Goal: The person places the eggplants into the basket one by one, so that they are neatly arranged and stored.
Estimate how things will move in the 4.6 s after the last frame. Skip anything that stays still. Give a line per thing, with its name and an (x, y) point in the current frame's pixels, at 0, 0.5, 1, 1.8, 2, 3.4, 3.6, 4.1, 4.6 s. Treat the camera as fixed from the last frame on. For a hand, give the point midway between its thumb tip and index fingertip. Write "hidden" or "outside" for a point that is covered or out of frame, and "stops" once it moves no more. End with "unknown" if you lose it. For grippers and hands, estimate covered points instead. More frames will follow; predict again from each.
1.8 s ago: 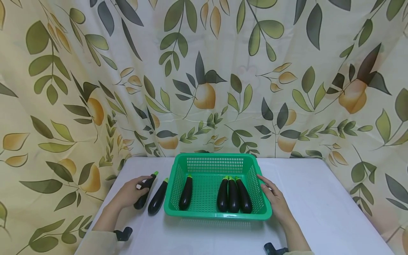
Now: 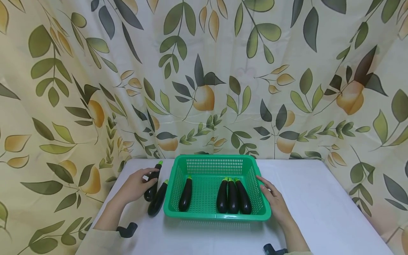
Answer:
dark purple eggplant: (153, 183) (158, 181) (164, 180) (176, 178) (178, 179) (193, 185) (194, 185) (197, 189) (199, 191)
left hand: (165, 175) (170, 173) (176, 173) (187, 173) (190, 174) (204, 180) (206, 181) (210, 185) (212, 188)

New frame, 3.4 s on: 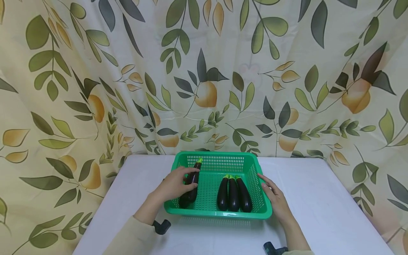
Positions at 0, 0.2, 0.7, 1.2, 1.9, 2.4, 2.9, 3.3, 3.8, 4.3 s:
dark purple eggplant: (194, 182) (195, 183) (197, 186) (200, 189) (199, 190) (197, 192) (197, 193) stops
left hand: (205, 177) (207, 178) (211, 183) stops

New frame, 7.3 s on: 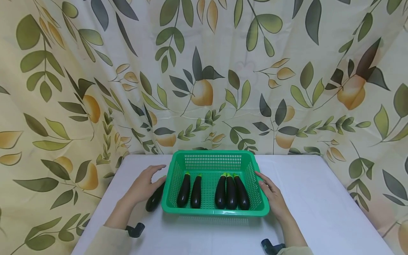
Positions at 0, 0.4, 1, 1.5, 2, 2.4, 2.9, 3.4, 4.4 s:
dark purple eggplant: (156, 196) (156, 196) (156, 196) (156, 194) (156, 194) (155, 194) (155, 194) (154, 192) (153, 185)
left hand: (173, 172) (170, 179) (171, 186) (170, 189) (170, 190) (169, 189) (167, 188) (167, 186) (166, 180)

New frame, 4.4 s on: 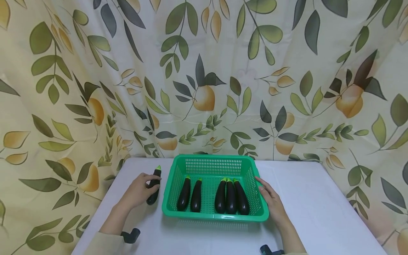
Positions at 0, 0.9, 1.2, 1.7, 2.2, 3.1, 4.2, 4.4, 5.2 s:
dark purple eggplant: (154, 186) (157, 180) (161, 179) (166, 179) (172, 179) (183, 181) (194, 182) (196, 183) (202, 185)
left hand: (167, 183) (170, 176) (174, 176) (179, 176) (186, 178) (195, 180) (205, 182) (207, 182) (214, 185)

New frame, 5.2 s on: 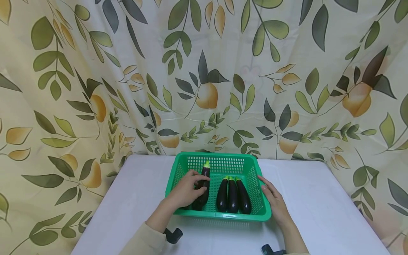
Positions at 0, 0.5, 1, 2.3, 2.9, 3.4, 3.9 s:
dark purple eggplant: (204, 184) (207, 187) (209, 190) (207, 194) stops
left hand: (216, 184) (219, 185) (221, 190) (221, 195) stops

